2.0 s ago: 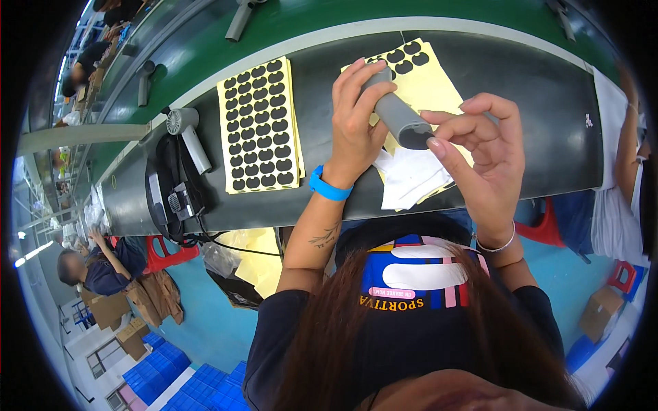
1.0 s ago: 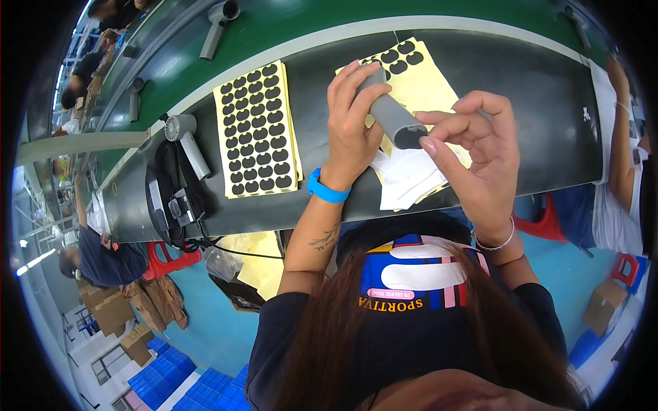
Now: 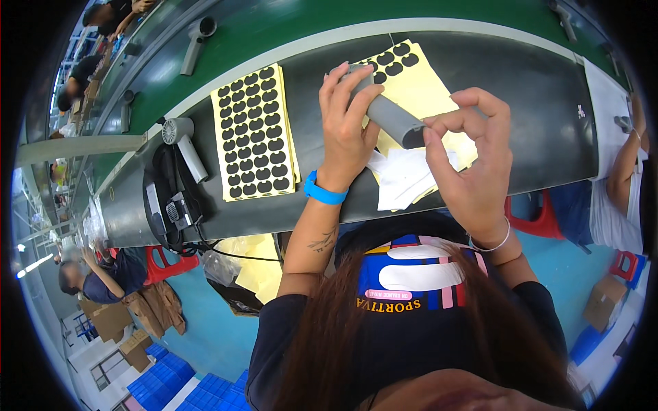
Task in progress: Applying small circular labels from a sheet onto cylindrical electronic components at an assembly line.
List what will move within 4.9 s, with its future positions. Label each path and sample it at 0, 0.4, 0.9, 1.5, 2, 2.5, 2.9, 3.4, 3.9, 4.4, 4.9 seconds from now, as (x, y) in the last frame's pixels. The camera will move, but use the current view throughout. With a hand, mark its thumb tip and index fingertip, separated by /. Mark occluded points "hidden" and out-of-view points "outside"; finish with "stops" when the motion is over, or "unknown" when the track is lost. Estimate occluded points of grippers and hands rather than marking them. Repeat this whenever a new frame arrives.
gray handheld fan: (387, 111) (368, 105) (349, 88) (373, 74) outside (208, 19) stops
black round label: (413, 138) (388, 128) (363, 104) (386, 91) hidden hidden hidden hidden hidden hidden hidden
black round label: (409, 61) (409, 61) (409, 61) (409, 61) (409, 61) (409, 61) (409, 61) (409, 61) (409, 61) (414, 64) (447, 22)
partly used yellow label sheet: (415, 103) (415, 103) (415, 103) (415, 103) (409, 109) (410, 108) (409, 114) (408, 115) (409, 113) (408, 114) (415, 114)
left hand: (372, 111)/(380, 90) (365, 110)/(371, 88) (373, 102)/(363, 80) (369, 85)/(370, 62) outside (398, 52)/(405, 40) (408, 79)/(407, 54) (413, 81)/(408, 54) (413, 81)/(408, 52) (410, 80)/(409, 51) (422, 96)/(437, 55)
right hand: (431, 135)/(457, 97) (417, 121)/(445, 66) (359, 125)/(364, 42) (405, 64)/(391, 41) (428, 74)/(429, 60) (426, 80)/(424, 66) (422, 83)/(418, 64) (423, 80)/(421, 66) (423, 76)/(423, 64) (418, 73)/(422, 65) (453, 51)/(452, 36)

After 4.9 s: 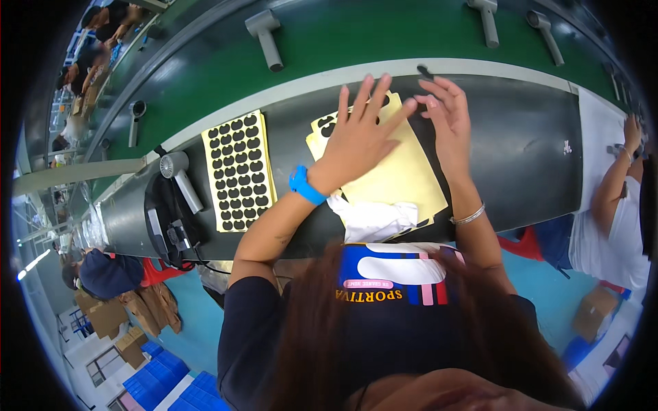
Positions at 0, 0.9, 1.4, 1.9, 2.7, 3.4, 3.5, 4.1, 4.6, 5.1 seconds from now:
gray handheld fan: (487, 21) (487, 21) (487, 21) (487, 21) (379, 30) (331, 139) (330, 129) (396, 105) (367, 113) (369, 106)
black round label: (425, 72) (415, 66) (406, 99) (429, 89) (430, 100) (404, 158) (408, 153) (427, 83) (425, 94) (416, 112)
left hand: (396, 142)/(413, 104) (405, 181)/(445, 153) (373, 139)/(359, 122) (385, 107)/(372, 91) (385, 39)/(374, 10) (353, 169)/(361, 142) (353, 168)/(367, 147) (395, 106)/(401, 48) (354, 67)/outside (370, 153)/(392, 138)
right hand: (430, 100)/(432, 80) (460, 122)/(423, 83) (475, 143)/(409, 102) (470, 123)/(434, 96) (445, 112)/(438, 101) (412, 164)/(418, 147) (418, 160)/(426, 144) (436, 105)/(430, 92) (430, 112)/(430, 100) (435, 110)/(434, 99)

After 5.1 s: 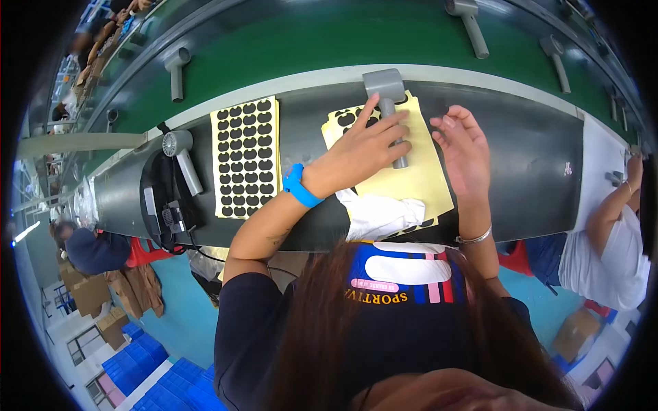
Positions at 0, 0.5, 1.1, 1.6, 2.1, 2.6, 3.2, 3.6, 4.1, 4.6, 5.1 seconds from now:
gray handheld fan: (389, 108) (362, 111) (361, 116) (359, 114) (362, 116) (360, 112) (357, 115) (352, 117) (356, 119) (332, 113) (300, 115)
black round label: (434, 121) (423, 144) (387, 145) (393, 143) (395, 144) (395, 144) (395, 143) (396, 141) (400, 142) (378, 124) (355, 113)
left hand: (382, 154)/(406, 143) (367, 134)/(371, 103) (375, 142)/(387, 115) (383, 158)/(385, 114) (385, 152)/(392, 117) (383, 150)/(391, 116) (385, 152)/(392, 118) (389, 152)/(395, 119) (393, 151)/(397, 121) (369, 133)/(375, 107) (364, 120)/(367, 99)
right hand: (452, 121)/(451, 110) (434, 156)/(441, 140) (403, 152)/(408, 139) (407, 146)/(429, 114) (409, 146)/(429, 117) unknown

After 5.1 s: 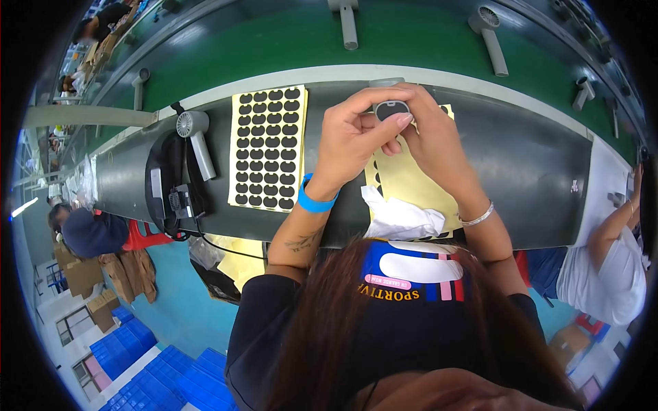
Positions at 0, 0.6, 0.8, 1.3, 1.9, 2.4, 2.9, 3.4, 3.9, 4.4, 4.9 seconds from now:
gray handheld fan: (390, 101) (386, 100) (371, 87) (383, 14) (301, 55) stops
gray handheld fan: (347, 21) (347, 21) (347, 21) (347, 21) (347, 21) (347, 21) (248, 28) (283, 105) (414, 243) (439, 269) (447, 273)
black round label: hidden hidden hidden hidden hidden (466, 122) (466, 124) (463, 164) (451, 230) (437, 237) (437, 237)
left hand: (403, 118)/(407, 98) (385, 104)/(406, 100) (375, 108)/(391, 91) (385, 148)/(381, 119) (404, 163)/(395, 121) (402, 157)/(390, 118) (263, 50)/(246, 43) (316, 89)/(300, 57) (415, 225)/(432, 203) (420, 243)/(434, 213) (422, 242)/(434, 213)
right hand: (399, 123)/(393, 96) (400, 127)/(389, 95) (399, 114)/(387, 83) (417, 45)/(398, 29) (438, 129)/(443, 123) (469, 117)/(468, 114) (469, 118)/(469, 113) (479, 128)/(484, 116) (465, 235)/(495, 216) (451, 243)/(477, 229) (452, 243)/(478, 228)

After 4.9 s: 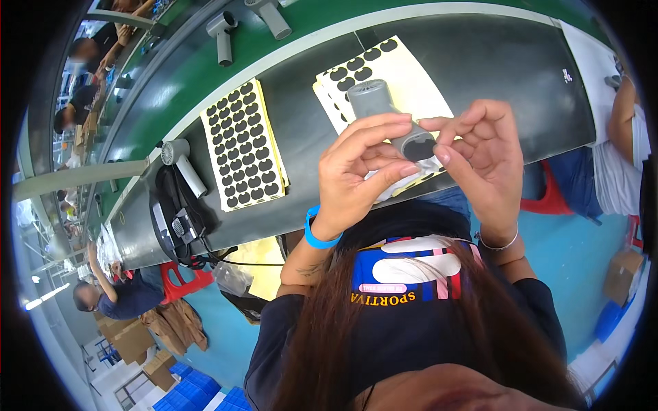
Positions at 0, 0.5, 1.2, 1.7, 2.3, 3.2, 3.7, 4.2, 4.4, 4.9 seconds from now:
gray handheld fan: (387, 118) (388, 117) (387, 118) (387, 119) (336, 125) (241, 168) outside (212, 2) stops
gray handheld fan: (270, 15) (270, 15) (270, 15) (270, 15) (270, 15) (270, 15) (270, 15) (163, 69) (136, 63) (308, 63)
black round label: (418, 148) (418, 148) (416, 147) (417, 149) (371, 133) (345, 138) hidden hidden hidden hidden
partly used yellow label sheet: (390, 106) (390, 106) (390, 106) (390, 106) (390, 106) (390, 106) (390, 106) (376, 103) (392, 112) (390, 104)
left hand: (410, 167)/(405, 124) (409, 164)/(404, 125) (407, 162)/(404, 125) (409, 164)/(404, 127) (361, 142)/(360, 112) (306, 144)/(322, 125) (210, 89)/(199, 80) (190, 77)/(177, 70) (159, 60)/(138, 60) (320, 84)/(294, 42)
right hand: (442, 150)/(461, 116) (440, 148)/(461, 115) (437, 150)/(457, 114) (437, 147)/(459, 110) (387, 140)/(372, 102) (366, 133)/(334, 111) (304, 7)/(277, 9) (369, 90)/(354, 62) (383, 103)/(383, 68) (404, 64)/(407, 51)

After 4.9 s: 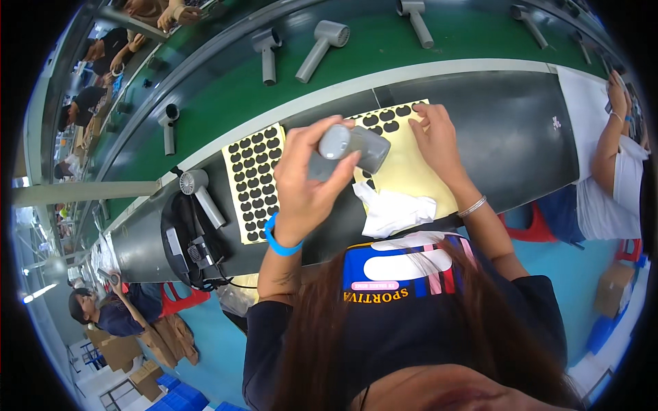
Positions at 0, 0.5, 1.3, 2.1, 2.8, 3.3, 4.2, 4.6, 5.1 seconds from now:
gray handheld fan: (353, 147) (378, 153) (380, 159) (347, 126) (378, 136) stops
black round label: (419, 108) (419, 108) (417, 105) (441, 108) (376, 135) (379, 134) (380, 135) (382, 136) (387, 137)
left hand: (353, 154)/(336, 118) (386, 154)/(382, 123) (387, 156)/(381, 124) (359, 132)/(336, 99) (375, 156)/(375, 130) (388, 162)/(386, 133) (387, 162)/(387, 136) stops
right hand: (413, 121)/(417, 109) (420, 115)/(426, 106) (422, 114)/(426, 109) (451, 105)/(458, 95) (410, 140)/(426, 102) (412, 144)/(427, 107) stops

